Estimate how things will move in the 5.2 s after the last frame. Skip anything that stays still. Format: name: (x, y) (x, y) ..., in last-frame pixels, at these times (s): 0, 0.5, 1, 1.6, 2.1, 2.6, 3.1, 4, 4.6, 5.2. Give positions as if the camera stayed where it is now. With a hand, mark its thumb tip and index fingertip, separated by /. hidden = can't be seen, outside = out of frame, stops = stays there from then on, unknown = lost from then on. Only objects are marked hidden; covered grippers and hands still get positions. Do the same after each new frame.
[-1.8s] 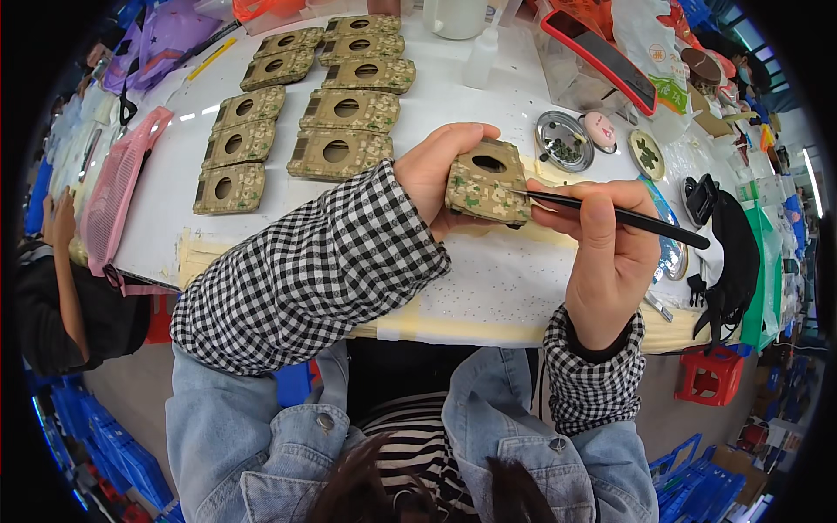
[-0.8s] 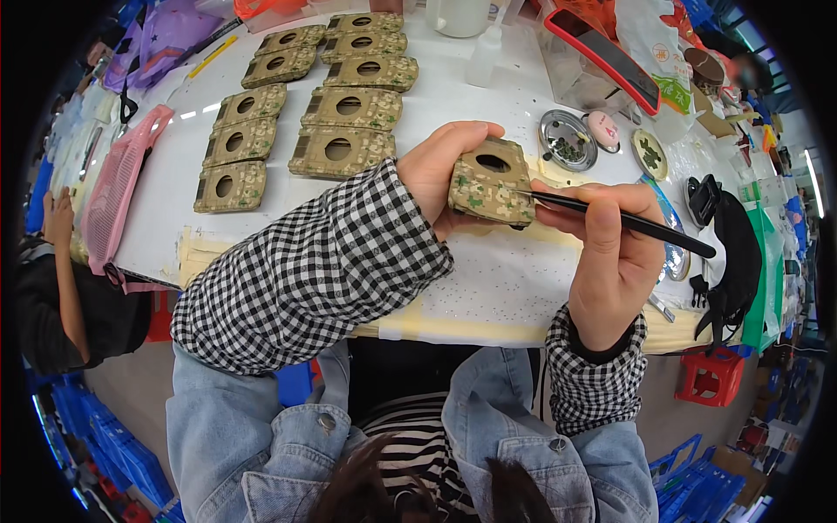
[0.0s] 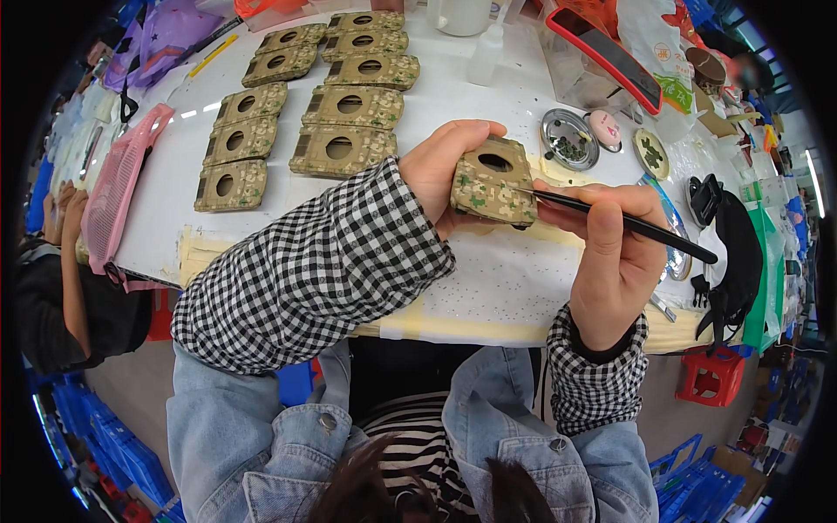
camouflage model tank hull: (494, 182) (494, 182) (495, 182) (492, 182) (491, 182) (491, 182) (491, 182) (478, 174) stops
black tweezers: (623, 220) (622, 220) (624, 219) (621, 218) (622, 218) (621, 221) (624, 220) (599, 226) (601, 225) (617, 225)
right hand: (612, 203)/(588, 196) (600, 206)/(587, 196) (604, 207)/(591, 197) (601, 205)/(586, 194) (599, 205)/(588, 194) (603, 206)/(586, 194) (614, 207)/(592, 190) (572, 204)/(588, 185) (575, 197)/(590, 189) (597, 191)/(609, 186)

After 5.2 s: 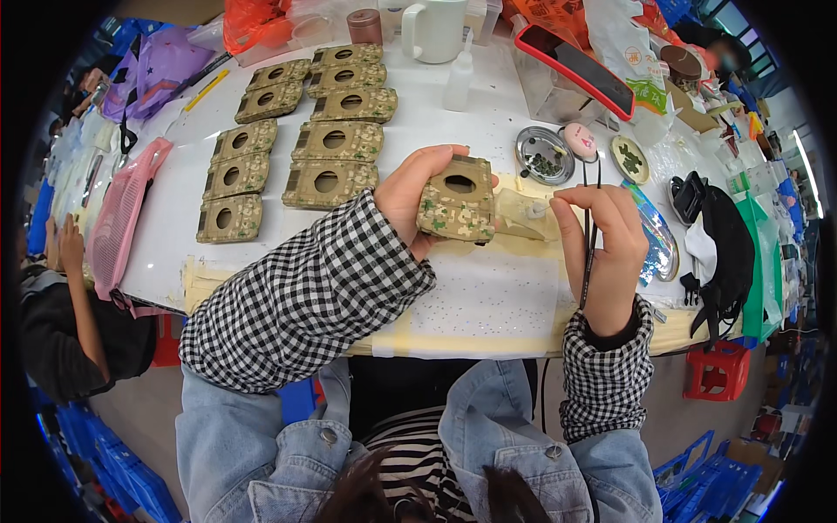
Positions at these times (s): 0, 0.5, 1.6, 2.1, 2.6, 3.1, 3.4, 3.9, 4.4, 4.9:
black tweezers: (590, 234) (595, 230) (583, 230) (615, 231) (578, 225) (587, 226) (587, 227) (587, 228) (606, 237) (532, 313)
thin glue applicator stick: (544, 203) (535, 210) (521, 208) (561, 197) (543, 198) stops
right hand: (569, 204)/(579, 198) (558, 204)/(557, 191) (545, 200)/(541, 196) (588, 192)/(594, 190) (552, 202)/(562, 186) (554, 200)/(567, 185) (554, 199)/(568, 185) (555, 199)/(567, 186) (586, 201)/(577, 181) (496, 322)/(496, 289)

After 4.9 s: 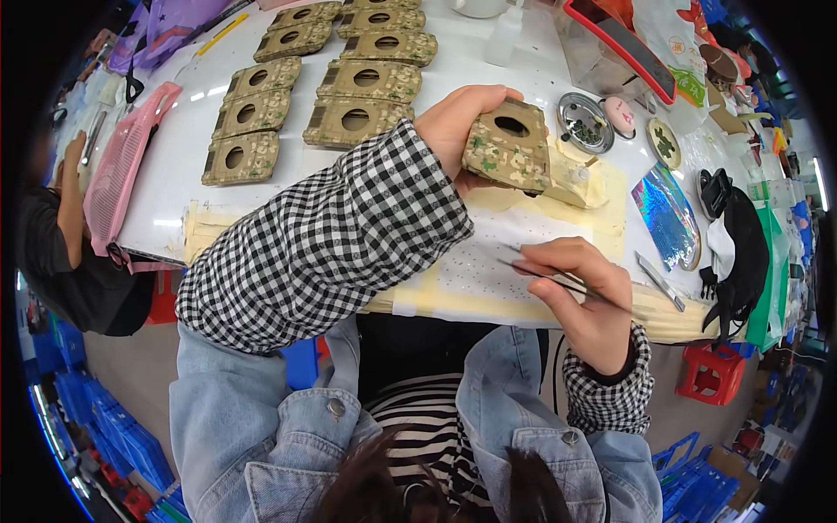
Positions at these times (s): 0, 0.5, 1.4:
black tweezers: (570, 281) (556, 252) hidden
right hand: (532, 287)/(535, 252) (518, 248)/(512, 242) unknown

